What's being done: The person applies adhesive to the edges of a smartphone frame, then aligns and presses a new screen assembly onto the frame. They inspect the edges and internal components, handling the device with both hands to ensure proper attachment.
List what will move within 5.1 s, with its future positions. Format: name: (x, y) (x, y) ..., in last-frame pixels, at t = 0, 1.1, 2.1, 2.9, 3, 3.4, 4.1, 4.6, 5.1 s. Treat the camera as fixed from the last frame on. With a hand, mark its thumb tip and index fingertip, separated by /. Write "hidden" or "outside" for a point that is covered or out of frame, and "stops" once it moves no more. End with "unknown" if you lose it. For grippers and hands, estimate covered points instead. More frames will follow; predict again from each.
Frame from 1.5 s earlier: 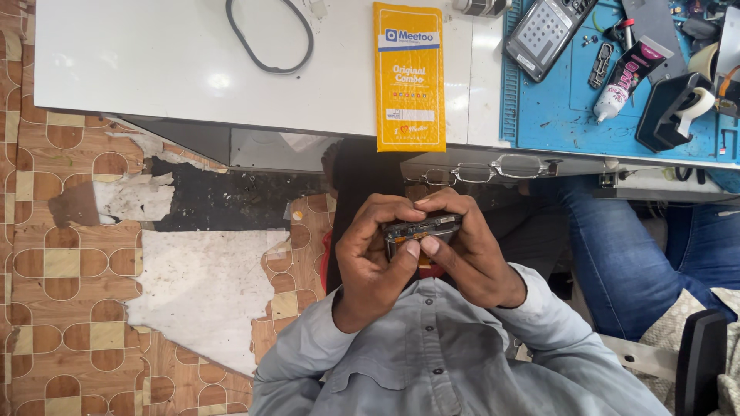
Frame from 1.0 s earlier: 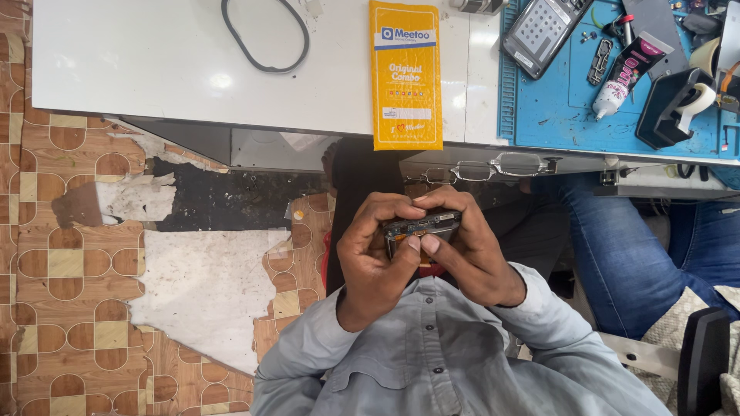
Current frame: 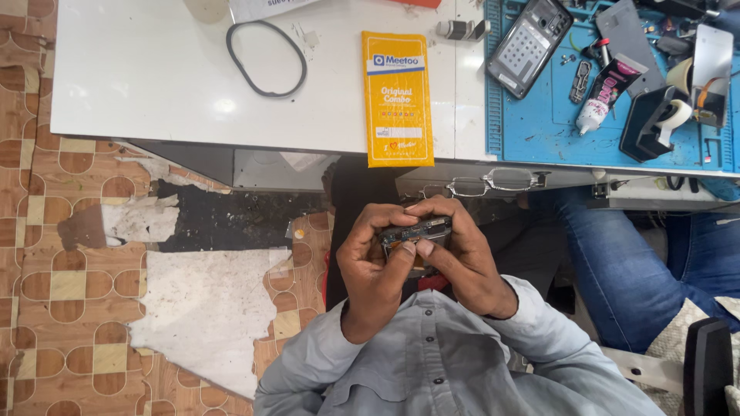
black smartphone with exposed back and new screen: (416, 235) (433, 241) (428, 243) (434, 247) (435, 249) (442, 255) (445, 258) (450, 267) (463, 282)
left hand: (410, 243)/(410, 226) (430, 255)/(428, 224) (419, 248)/(421, 226) (427, 254)/(427, 233) (430, 257)/(430, 236) (434, 261)/(435, 240) (435, 264)/(435, 245) (442, 274)/(442, 257) (449, 286)/(454, 273)
right hand: (424, 246)/(415, 211) (442, 247)/(432, 216) (441, 253)/(426, 214) (439, 254)/(434, 220) (440, 257)/(435, 222) (441, 266)/(440, 228) (447, 268)/(442, 237) (453, 276)/(447, 248) (458, 290)/(462, 266)

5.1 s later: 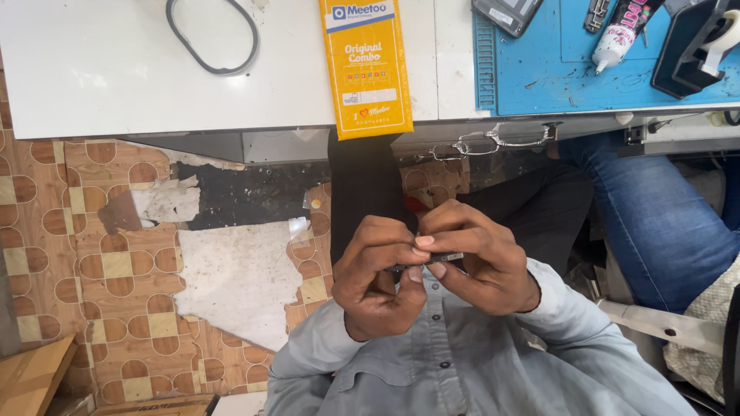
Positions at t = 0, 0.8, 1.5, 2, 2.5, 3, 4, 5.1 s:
black smartphone with exposed back and new screen: (430, 259) (438, 258) (458, 283) (458, 277) (458, 277) (426, 239) (484, 258) (516, 261)
left hand: (417, 263)/(417, 250) (422, 264)/(423, 251) (440, 285)/(438, 276) (441, 278)/(436, 271) (442, 275)/(438, 268) (413, 243)/(407, 220) (479, 258)/(451, 193) (513, 262)/(475, 195)
right hand: (429, 266)/(426, 242) (438, 269)/(431, 237) (441, 284)/(443, 264) (441, 283)/(439, 259) (445, 280)/(442, 257) (435, 258)/(444, 190) (485, 271)/(505, 264) (520, 278)/(541, 272)

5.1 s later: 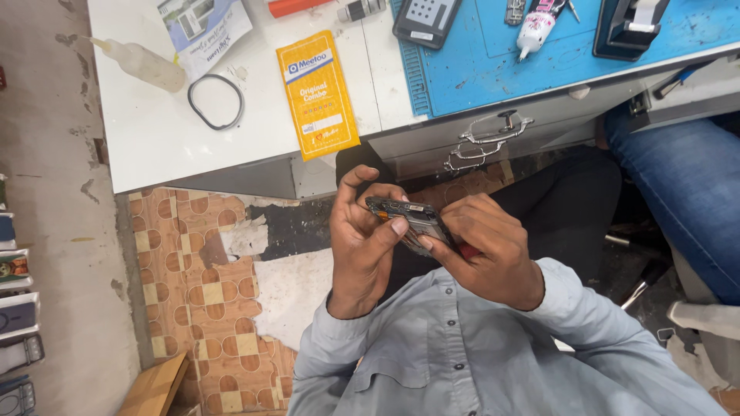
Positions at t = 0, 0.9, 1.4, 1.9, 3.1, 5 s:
black smartphone with exposed back and new screen: (414, 223) (399, 222) (392, 223) (367, 202) (350, 209) (340, 209)
left hand: (402, 222)/(374, 170) (382, 210)/(359, 170) (368, 202)/(350, 168) (335, 183)/(317, 157) (319, 189)/(303, 162) (322, 197)/(296, 173)
right hand: (422, 239)/(439, 231) (403, 237)/(414, 223) (408, 239)/(415, 203) outside outside unknown

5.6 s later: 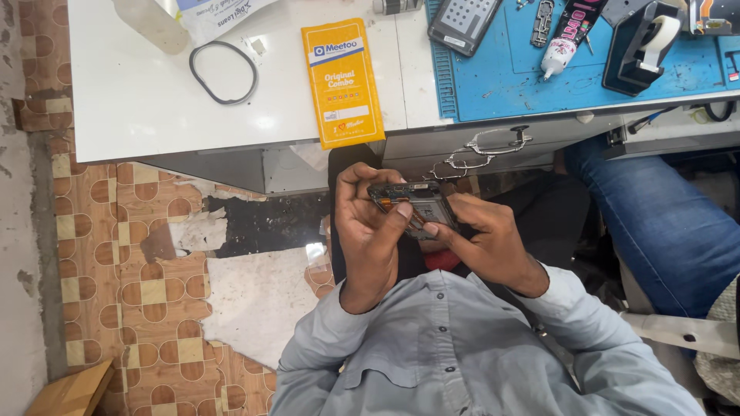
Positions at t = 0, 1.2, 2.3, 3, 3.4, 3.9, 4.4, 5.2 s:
black smartphone with exposed back and new screen: (419, 209) (443, 214) (483, 209) (482, 209) (462, 183) (416, 187) (371, 192) (383, 189)
left hand: (407, 206)/(374, 172) (431, 209)/(409, 163) (463, 216)/(454, 187) (468, 207)/(461, 190) (451, 174)/(446, 159) (385, 175)/(379, 141) (381, 198)/(388, 186) (371, 177)/(369, 167)
right hand: (430, 230)/(433, 213) (454, 231)/(447, 215) (504, 219)/(500, 198) (502, 223)/(503, 204) (481, 192)/(481, 170) (420, 171)/(407, 166) (389, 191)/(375, 183) (423, 185)/(395, 178)

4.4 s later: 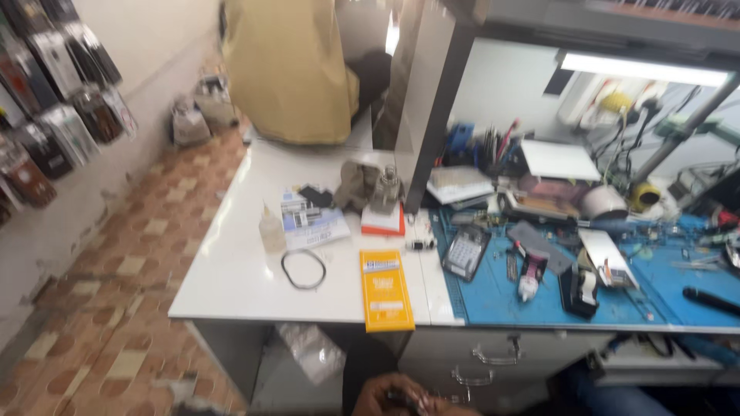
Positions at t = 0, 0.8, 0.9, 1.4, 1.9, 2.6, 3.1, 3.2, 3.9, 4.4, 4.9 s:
black smartphone with exposed back and new screen: (401, 402) (421, 391) (420, 387) (429, 383) (438, 391) outside outside outside (461, 393) (486, 355) (456, 355)
left hand: (418, 404)/(422, 393) (415, 375)/(411, 368) (419, 368)/(414, 362) (428, 360)/(422, 345) (425, 352)/(422, 343) (435, 384)/(441, 387) (441, 391)/(442, 394) (442, 391)/(443, 395) (451, 351)/(459, 350) (481, 314)/(488, 314) (448, 320)/(455, 319)
right hand: (414, 406)/(400, 397) (458, 391)/(428, 385) (435, 410)/(427, 394) (443, 409)/(442, 387) (500, 368)/(500, 336) outside/(467, 414) outside outside (489, 387)/(480, 385) (514, 351)/(506, 347) (485, 349)/(479, 349)

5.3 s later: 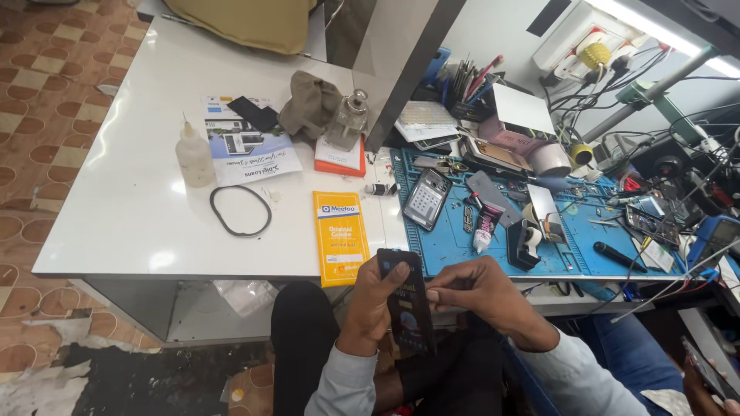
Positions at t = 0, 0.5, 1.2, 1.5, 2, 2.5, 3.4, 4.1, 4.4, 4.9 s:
black smartphone with exposed back and new screen: (407, 302) (402, 305) (408, 310) (410, 303) (430, 315) (464, 332) (458, 334) (476, 343) (468, 348) (477, 338)
left hand: (403, 265)/(408, 264) (399, 269)/(404, 265) (405, 274)/(404, 268) (404, 268)/(408, 265) (434, 308)/(435, 289) (467, 336)/(466, 316) (464, 339)/(467, 320) (473, 358)/(478, 333) (478, 362)/(478, 336) (475, 354)/(480, 324)
right hand: (433, 296)/(426, 292) (429, 298)/(422, 295) (441, 288)/(428, 293) (428, 319)/(420, 314) (437, 336)/(432, 322) (475, 331)/(494, 304) (464, 344)/(470, 343) (482, 354)/(491, 325) (482, 353)/(486, 332) (474, 346)/(490, 329)

